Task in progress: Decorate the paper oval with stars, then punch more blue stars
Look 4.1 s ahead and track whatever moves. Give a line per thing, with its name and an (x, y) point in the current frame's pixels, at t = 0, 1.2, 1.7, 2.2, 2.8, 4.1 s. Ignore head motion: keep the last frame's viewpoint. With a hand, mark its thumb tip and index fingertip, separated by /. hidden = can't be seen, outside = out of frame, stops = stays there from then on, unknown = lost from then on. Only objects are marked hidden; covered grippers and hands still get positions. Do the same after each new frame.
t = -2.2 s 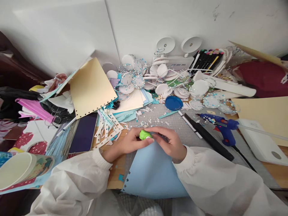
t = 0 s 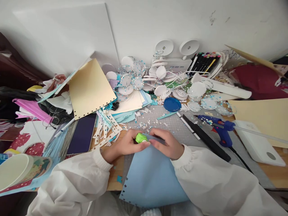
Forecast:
green craft punch: (141, 139) (142, 144) (146, 146) (145, 145) (140, 133) (135, 128)
light blue paper sheet with punched edges: (152, 177) (153, 174) (154, 178) (154, 180) (153, 170) (172, 168)
left hand: (149, 144)/(139, 144) (150, 149)/(138, 148) (153, 153)/(140, 152) (154, 151)/(139, 151) (148, 135)/(137, 142) (134, 123)/(150, 125)
right hand: (150, 140)/(151, 141) (153, 139)/(156, 145) (147, 162)/(137, 133) (147, 158)/(138, 134) (150, 143)/(153, 140) (190, 140)/(192, 137)

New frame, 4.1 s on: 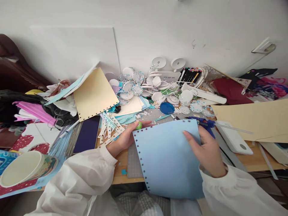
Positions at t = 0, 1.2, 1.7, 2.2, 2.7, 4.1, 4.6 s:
green craft punch: (139, 125) (157, 121) (155, 127) (152, 129) (151, 130) (151, 135) (150, 133)
light blue paper sheet with punched edges: (170, 158) (157, 159) (156, 157) (154, 156) (154, 155) (153, 162) (152, 163)
left hand: (139, 121)/(151, 123) (149, 137)/(149, 134) (147, 133)/(147, 131) (146, 133)/(147, 131) (145, 131)/(146, 130) (152, 142)/(146, 136) (152, 144)/(145, 133)
right hand: (183, 133)/(184, 132) (155, 125)/(155, 116) (152, 132)/(155, 122) (149, 137)/(153, 125) (151, 138)/(148, 127) (149, 138)/(149, 135) (148, 138)/(148, 133)

